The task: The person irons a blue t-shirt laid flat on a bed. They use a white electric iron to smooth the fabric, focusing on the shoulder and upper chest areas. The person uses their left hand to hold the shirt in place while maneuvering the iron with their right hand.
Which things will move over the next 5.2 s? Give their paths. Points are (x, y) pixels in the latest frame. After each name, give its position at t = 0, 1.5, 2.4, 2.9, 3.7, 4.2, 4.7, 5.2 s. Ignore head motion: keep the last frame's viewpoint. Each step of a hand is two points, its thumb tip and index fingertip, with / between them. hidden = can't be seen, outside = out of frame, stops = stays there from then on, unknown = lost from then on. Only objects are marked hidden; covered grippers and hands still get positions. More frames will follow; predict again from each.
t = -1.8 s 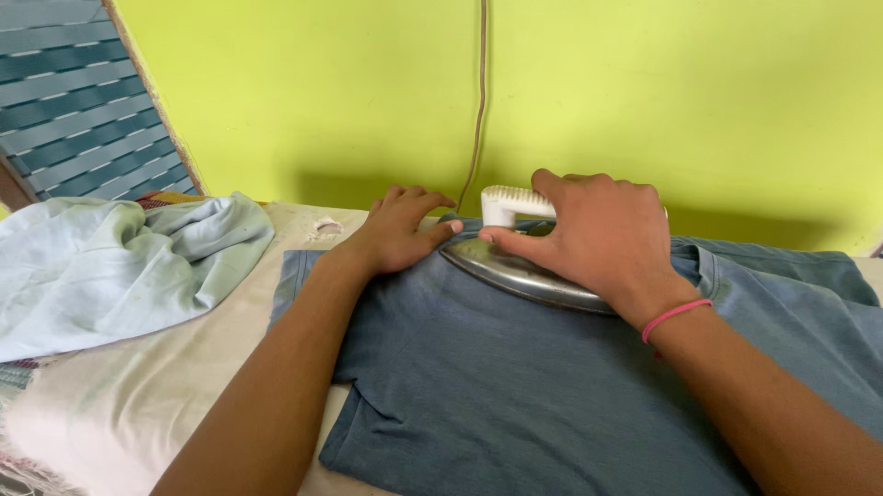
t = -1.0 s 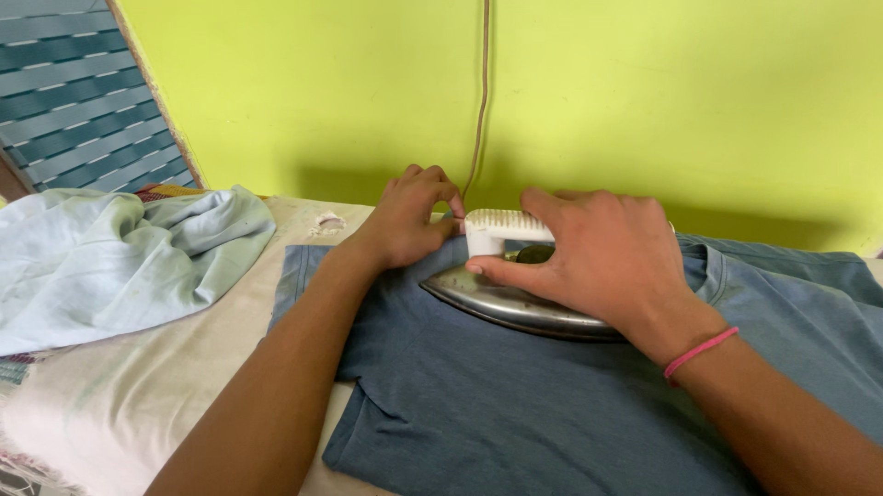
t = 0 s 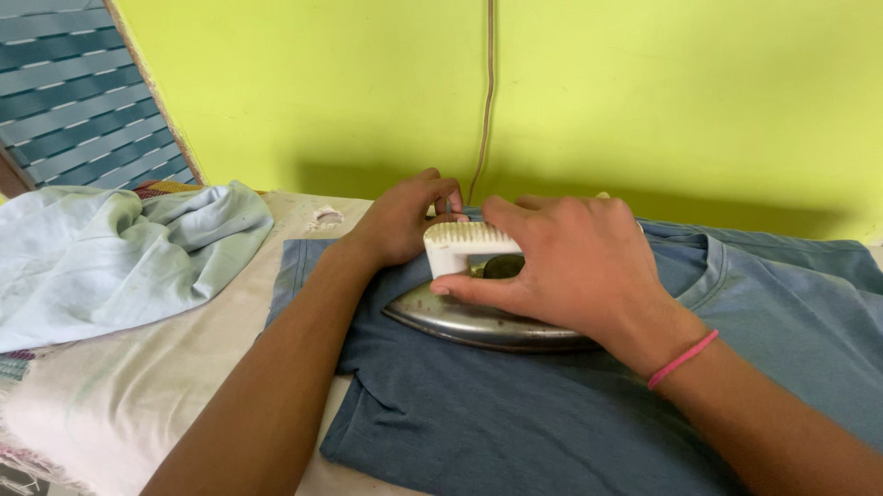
white-handled electric iron: (505, 292) (547, 262) (498, 311) (513, 298) (509, 283) (540, 266) (561, 248) (567, 249)
left hand: (462, 222)/(452, 212) (462, 222)/(443, 215) (463, 225)/(438, 203) (463, 227)/(441, 201) (452, 222)/(439, 203) (458, 226)/(433, 205) (458, 223)/(435, 202) (458, 225)/(437, 210)
right hand: (442, 290)/(495, 220) (481, 247)/(545, 204) (456, 331)/(499, 252) (471, 315)/(520, 246) (453, 283)/(512, 224) (476, 256)/(542, 212) (490, 231)/(558, 202) (499, 225)/(567, 197)

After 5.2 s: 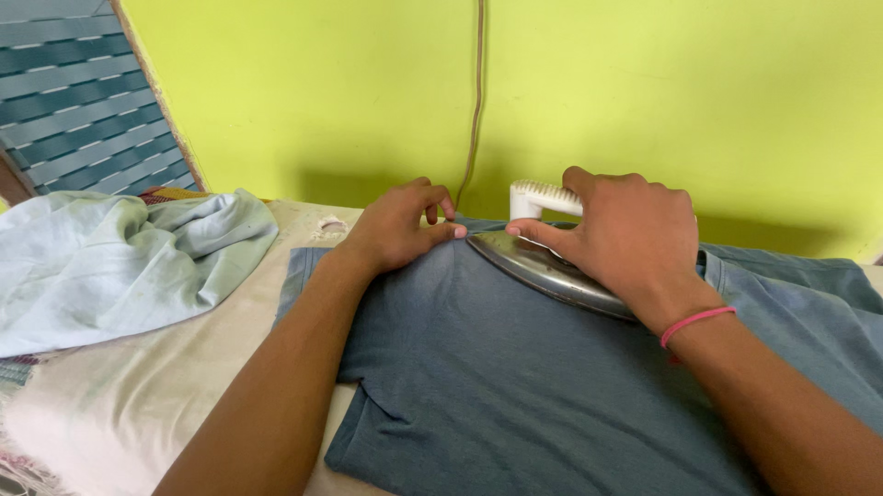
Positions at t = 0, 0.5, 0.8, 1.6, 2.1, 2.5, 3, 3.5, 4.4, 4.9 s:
white-handled electric iron: (574, 259) (588, 255) (596, 258) (627, 262) (694, 178) (754, 149) (777, 138) (782, 143) (778, 149) (701, 174)
left hand: (466, 233)/(445, 219) (466, 239)/(473, 225) (470, 238)/(487, 233) (516, 248)/(515, 241) (538, 255)/(534, 247) (674, 251)/(657, 231) (694, 250)/(702, 236) (709, 252)/(689, 248) (710, 250)/(703, 237) (560, 253)/(560, 240)
right hand: (508, 234)/(574, 210) (526, 219)/(595, 204) (535, 230)/(599, 207) (560, 233)/(627, 207) (667, 137)/(754, 146) (743, 101)/(848, 125) (768, 92)/(874, 109) (778, 90)/(876, 113) (772, 92)/(869, 117) (674, 123)/(759, 137)

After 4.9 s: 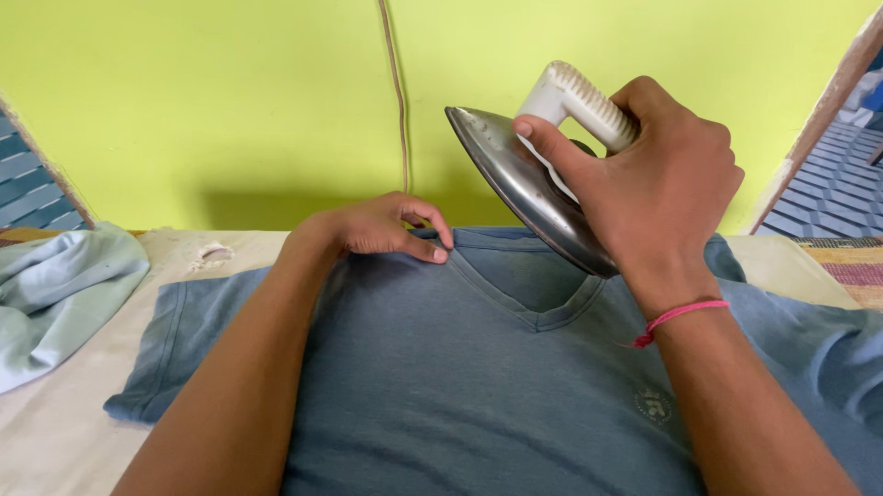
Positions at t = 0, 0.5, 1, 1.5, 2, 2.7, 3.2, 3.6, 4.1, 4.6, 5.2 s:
white-handled electric iron: (560, 174) (517, 207) (485, 251) (439, 306) (421, 330) (445, 276) (445, 275) (444, 271) (445, 296) (435, 283) (431, 273)
left hand: (450, 264)/(454, 249) (438, 249)/(443, 242) (428, 239)/(430, 222) (408, 245)/(401, 227) (423, 245)/(402, 227) (382, 248)/(373, 221) (359, 220)/(342, 220) (360, 223)/(346, 227) (338, 255)/(340, 253) (337, 251)/(338, 254) (342, 251)/(340, 245)
right hand: (526, 123)/(608, 133) (475, 170)/(555, 152) (427, 235)/(505, 186) (376, 302)/(451, 256) (379, 342)/(430, 274) (381, 270)/(452, 226) (372, 260)/(440, 224) (377, 235)/(442, 220) (379, 247)/(443, 233) (364, 239)/(425, 221) (363, 233)/(425, 219)

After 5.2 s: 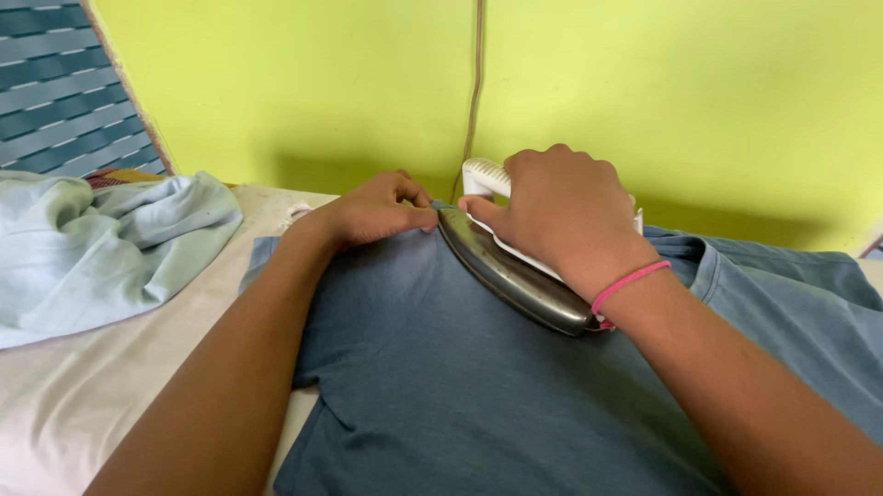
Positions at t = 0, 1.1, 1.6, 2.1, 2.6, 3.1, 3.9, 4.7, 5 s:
white-handled electric iron: (527, 254) (528, 269) (527, 243) (540, 246) (556, 270) (557, 266) (553, 256) (555, 257) (553, 270)
left hand: (432, 225)/(425, 220) (421, 224)/(415, 228) (420, 223)/(416, 227) (447, 230)/(425, 231) (446, 231)/(426, 231) (446, 235)/(434, 226) (453, 227)/(449, 220) stops
right hand: (466, 208)/(524, 200) (470, 221)/(523, 211) (477, 198)/(503, 167) (497, 193)/(525, 172) (509, 212)/(537, 185) (508, 210)/(534, 180) (499, 203)/(529, 172) (501, 205)/(527, 174) (499, 215)/(530, 187)

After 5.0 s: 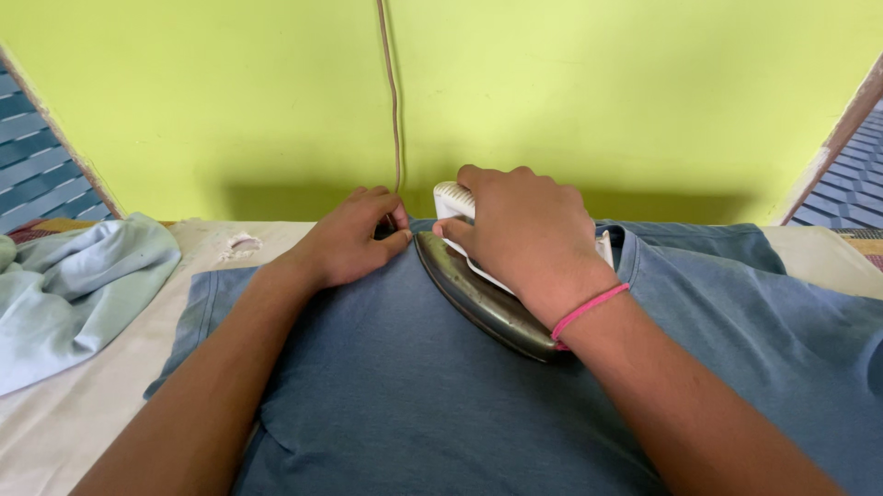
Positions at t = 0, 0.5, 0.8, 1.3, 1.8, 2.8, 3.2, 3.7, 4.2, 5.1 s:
white-handled electric iron: (499, 278) (511, 271) (520, 283) (519, 273) (520, 262) (506, 288) (479, 264) (485, 286) (469, 259) (457, 279)
left hand: (406, 239)/(400, 230) (414, 242)/(400, 232) (414, 241)/(394, 240) (414, 231)/(394, 230) (417, 241)/(393, 239) (374, 222)/(349, 240) (374, 222)/(346, 239) (371, 219)/(341, 239) (365, 213)/(340, 234) (360, 225)/(329, 243)
right hand: (439, 229)/(470, 198) (450, 226)/(482, 195) (459, 231)/(492, 201) (462, 226)/(489, 195) (460, 218)/(489, 188) (436, 241)/(463, 208) (413, 218)/(438, 184) (413, 248)/(434, 207) (403, 223)/(437, 186) (386, 253)/(417, 211)

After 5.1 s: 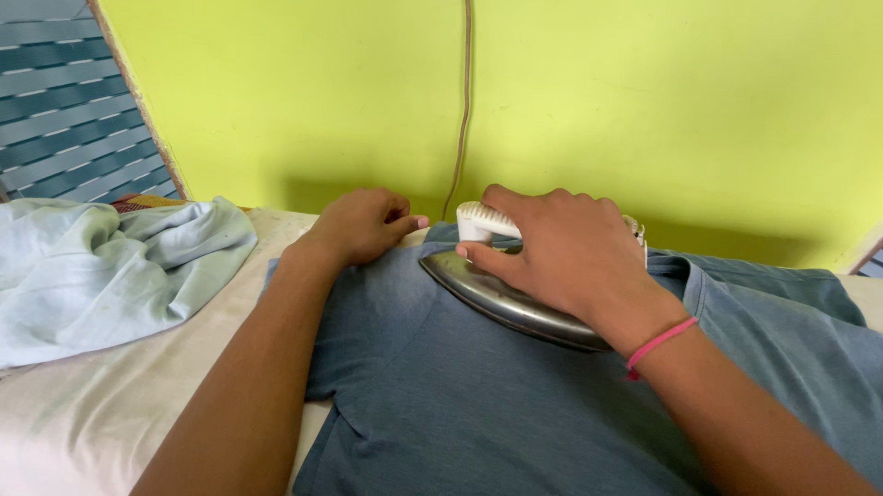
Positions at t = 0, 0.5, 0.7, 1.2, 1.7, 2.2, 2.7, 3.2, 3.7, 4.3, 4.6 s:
white-handled electric iron: (527, 284) (509, 293) (514, 275) (513, 293) (518, 293) (509, 294) (506, 299) (492, 296) (509, 287) (491, 295) (482, 292)
left hand: (426, 222)/(393, 237) (418, 214)/(392, 224) (422, 207)/(403, 224) (420, 253)/(411, 248) (426, 242)/(421, 239) (425, 241)/(418, 239) (383, 260)/(400, 245) (387, 244)/(394, 237) (417, 204)/(414, 237) (424, 255)/(437, 239) (433, 253)/(450, 221)
right hand: (464, 252)/(492, 214) (444, 268)/(472, 223) (448, 241)/(478, 205) (452, 263)/(468, 216) (459, 268)/(479, 229) (444, 268)/(465, 224) (446, 276)/(465, 230) (433, 282)/(454, 231) (444, 255)/(469, 215) (433, 282)/(449, 227) (425, 274)/(440, 224)

